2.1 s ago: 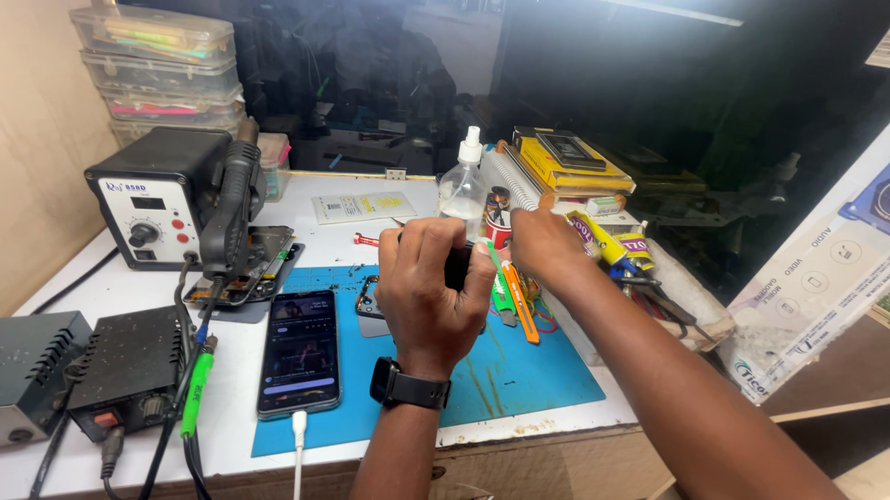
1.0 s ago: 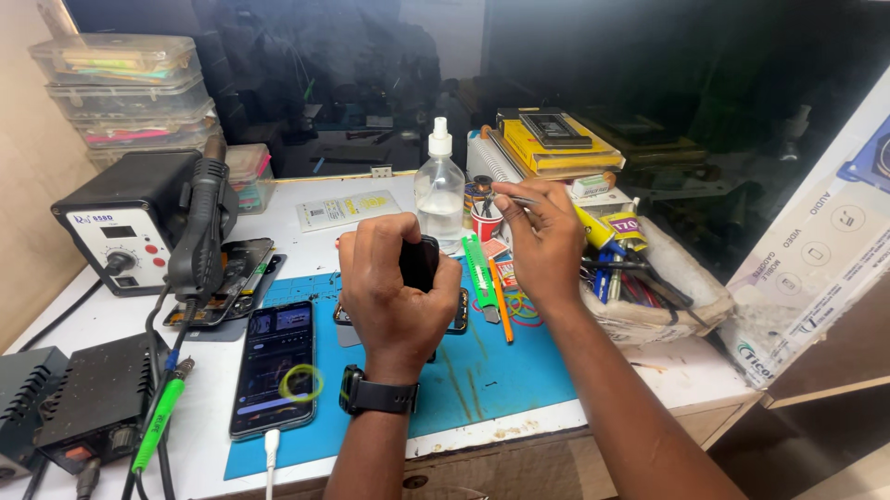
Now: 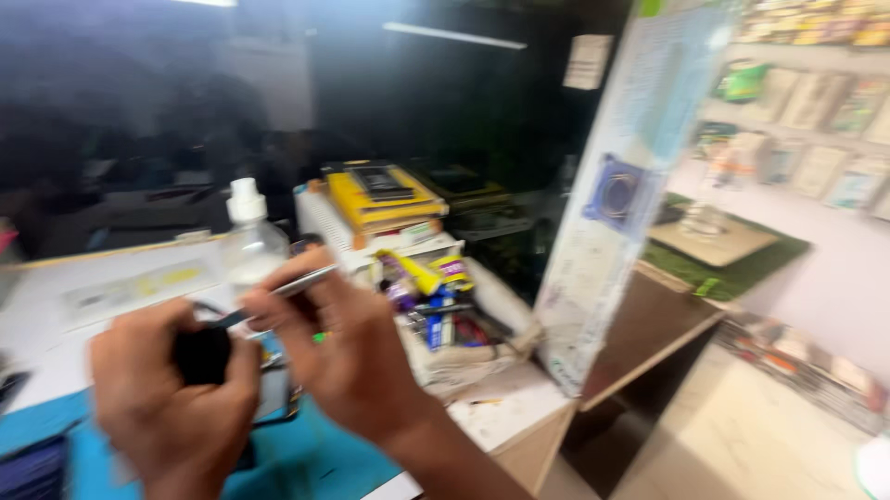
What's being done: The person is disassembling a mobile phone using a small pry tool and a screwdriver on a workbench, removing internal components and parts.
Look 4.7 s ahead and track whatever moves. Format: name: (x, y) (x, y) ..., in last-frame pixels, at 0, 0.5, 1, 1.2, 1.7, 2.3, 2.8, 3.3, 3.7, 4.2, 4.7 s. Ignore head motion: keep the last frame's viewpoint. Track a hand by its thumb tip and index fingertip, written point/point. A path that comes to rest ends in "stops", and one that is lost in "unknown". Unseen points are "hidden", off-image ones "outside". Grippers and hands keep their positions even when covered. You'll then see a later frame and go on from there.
metal tweezers: (285, 290) (270, 259) (281, 258) (293, 272) (339, 271) (192, 409) (264, 341) (265, 319) (277, 307) (292, 320) (272, 326)
black phone body with metal midframe: (204, 364) (196, 366) (209, 367) (210, 364) (190, 394) hidden hidden (115, 382) (40, 379) (152, 412) (48, 448)
black phone display panel: (204, 364) (196, 366) (209, 367) (210, 364) (190, 394) hidden hidden (115, 382) (40, 379) (152, 412) (48, 448)
left hand: (237, 336)/(199, 327) (236, 340)/(185, 326) (245, 336)/(195, 319) (248, 335)/(203, 323) (231, 337)/(180, 349) (253, 325)/(204, 334) (232, 318)/(174, 326) (160, 328)/(87, 335) (98, 337)/(4, 348) (204, 350)/(129, 349) (131, 409)/(15, 382)
right hand: (259, 304)/(274, 291) (243, 272)/(250, 268) (270, 247)/(269, 258) (291, 254)/(287, 266) (305, 273)/(305, 281) (231, 383)/(248, 367) (246, 368)/(266, 341) (249, 346)/(262, 330) (264, 330)/(280, 307) (290, 305)/(279, 313) (288, 309)/(275, 312)

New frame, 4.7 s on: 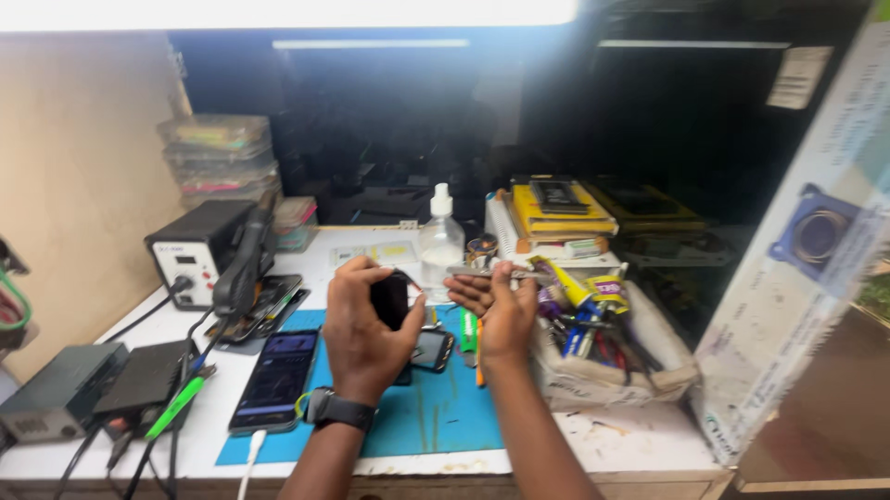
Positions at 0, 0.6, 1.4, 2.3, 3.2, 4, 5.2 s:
metal tweezers: (494, 274) (451, 278) (443, 282) (441, 289) (439, 289) (441, 282) (442, 290)
black phone body with metal midframe: (392, 308) (368, 309) (373, 315) (389, 338) (387, 335) (386, 312) (384, 330)
black phone display panel: (392, 308) (368, 309) (373, 315) (389, 338) (387, 335) (386, 312) (384, 330)
left hand: (422, 300)/(383, 273) (383, 309)/(352, 276) (389, 323)/(355, 280) (332, 374)/(281, 350) (340, 366)/(280, 335) (379, 319)/(357, 271) (324, 373)/(256, 359)
right hand: (505, 262)/(497, 265) (454, 271)/(454, 271) (429, 284)/(431, 284) (417, 304)/(422, 302) (416, 300)/(421, 298) (415, 300)/(422, 294) (416, 302)/(420, 301)

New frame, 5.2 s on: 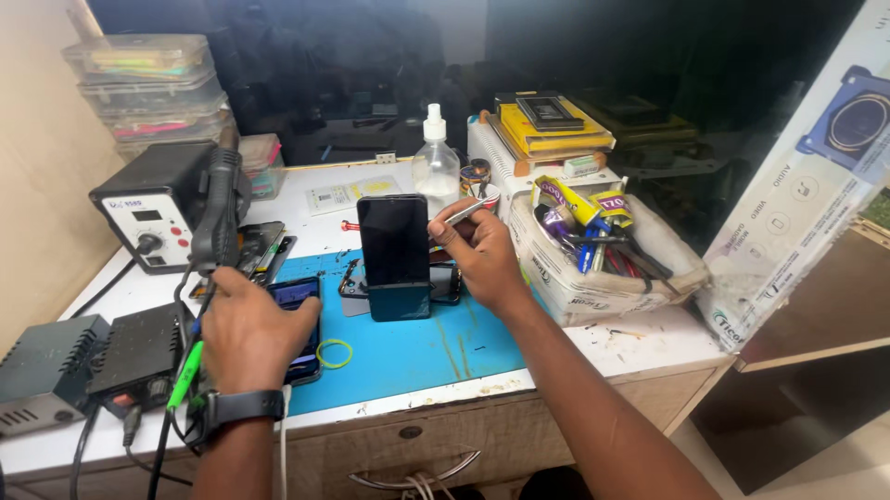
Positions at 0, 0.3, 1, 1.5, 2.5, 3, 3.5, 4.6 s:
left hand: (319, 305)/(231, 289) (330, 310)/(251, 281) (330, 311)/(250, 283) (335, 314)/(257, 283) (357, 370)/(255, 344) (359, 344)/(254, 301) (348, 360)/(241, 322) (361, 337)/(256, 290)

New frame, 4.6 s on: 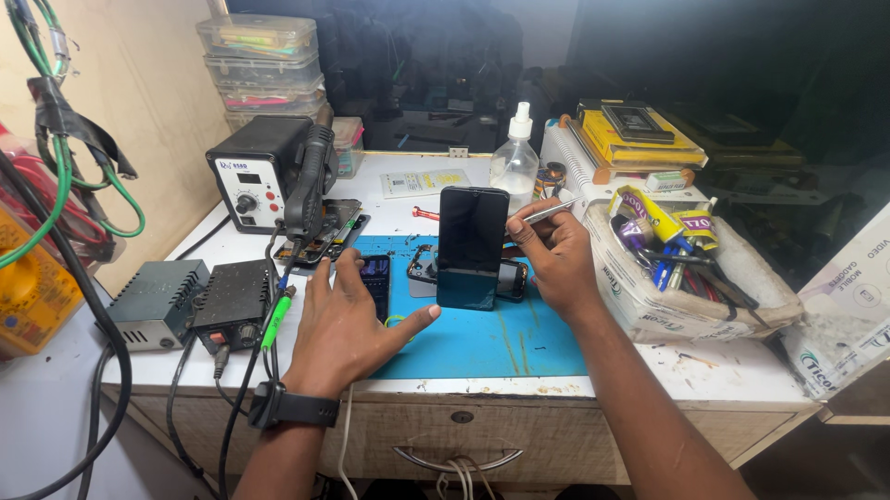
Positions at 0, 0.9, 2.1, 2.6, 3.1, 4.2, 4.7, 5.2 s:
black phone body with metal midframe: (470, 247) (470, 248) (467, 247) (473, 247) (476, 249) (492, 241) (494, 242) (486, 235)
black phone display panel: (470, 247) (470, 248) (467, 247) (473, 247) (476, 249) (492, 241) (494, 242) (486, 235)
left hand: (437, 316)/(345, 257) (398, 294)/(322, 254) (379, 284)/(308, 239) unknown
right hand: (512, 223)/(513, 221) (511, 224)/(511, 223) (506, 225)/(507, 224) (511, 228)/(514, 225) (513, 230)/(517, 229) (515, 233)/(514, 235) (520, 233)/(511, 240) (514, 241)/(508, 240)

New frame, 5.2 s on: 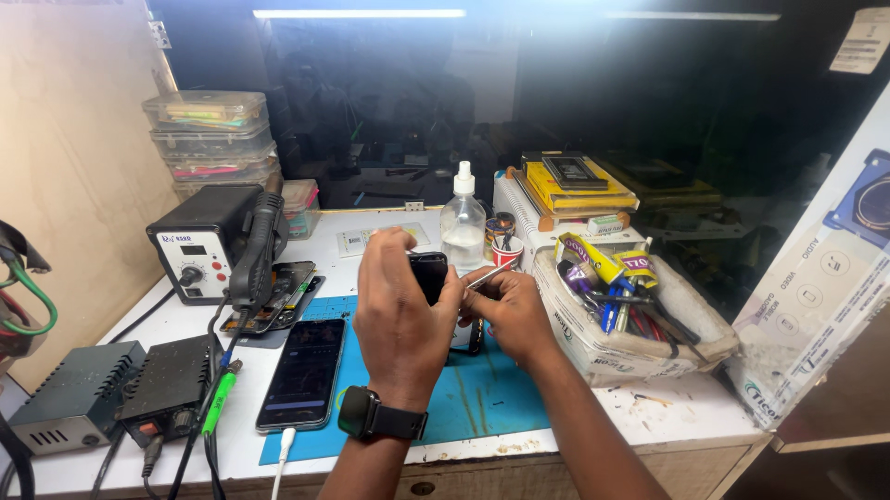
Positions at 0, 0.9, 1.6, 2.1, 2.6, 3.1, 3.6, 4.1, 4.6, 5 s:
metal tweezers: (489, 274) (476, 240) (454, 219) (442, 219) (405, 219) (398, 214) (456, 132) (460, 195) (464, 239) (476, 243)
black phone body with metal midframe: (430, 289) (411, 301) (416, 298) (416, 298) (400, 296) (408, 304) (408, 298) (429, 253) (438, 273) (441, 268)
black phone display panel: (430, 289) (411, 301) (416, 298) (416, 298) (400, 296) (408, 304) (408, 298) (420, 258) (428, 276) (431, 274)
left hand: (451, 271)/(409, 242) (455, 286)/(376, 255) (448, 293)/(390, 259) (446, 292)/(392, 260) (443, 290)/(362, 252) (443, 299)/(386, 265) (438, 296)/(385, 265) (395, 203)/(385, 203) (407, 218)/(405, 212) (402, 222)/(395, 211)
right hand: (460, 291)/(456, 291) (448, 253)/(454, 246) (433, 229)/(437, 239) (422, 231)/(425, 238) (388, 233)/(395, 235) (376, 226)/(393, 241) (434, 150)/(434, 172) (451, 242)/(439, 255) (439, 271)/(433, 259) (445, 272)/(448, 256)

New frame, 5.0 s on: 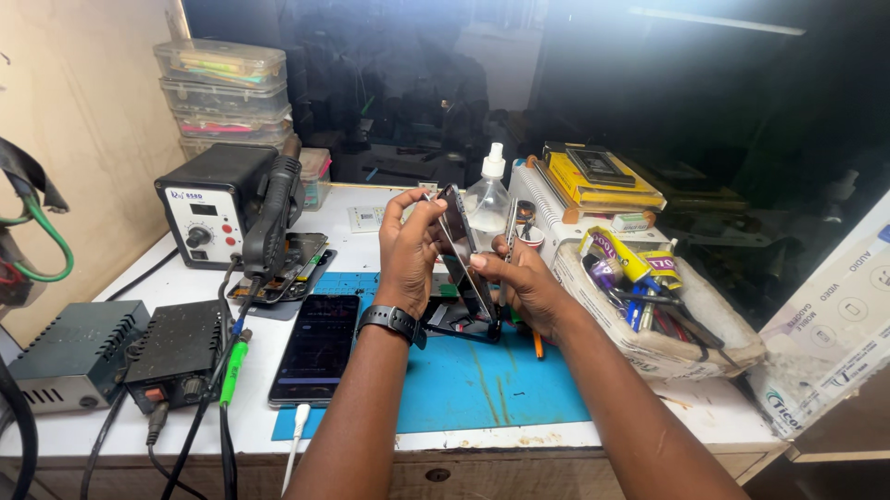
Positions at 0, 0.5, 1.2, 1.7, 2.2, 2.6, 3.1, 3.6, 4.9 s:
metal tweezers: (510, 233) (527, 225) (561, 219) (568, 214) (579, 213) hidden hidden hidden hidden
black phone body with metal midframe: (471, 256) (479, 241) (515, 215) (517, 210) (528, 216) (548, 209) (560, 207) (552, 209) (510, 244)
black phone display panel: (460, 261) (446, 256) (427, 219) (430, 215) (406, 225) (405, 225) (382, 233) (389, 249) (373, 253)
left hand: (437, 202)/(427, 190) (412, 205)/(407, 185) (482, 244)/(435, 208) (470, 238)/(462, 223) (435, 222)/(444, 218) (419, 216)/(428, 208) (406, 234)/(367, 238) (416, 252)/(370, 257) (469, 221)/(474, 221)
right hand: (477, 261)/(476, 244) (485, 250)/(486, 229) (510, 235)/(534, 222) (508, 235)/(539, 220) (519, 228)/(533, 199) (566, 208)/(546, 197) (572, 205)/(549, 194) (560, 206)/(538, 199) (541, 221)/(482, 224)

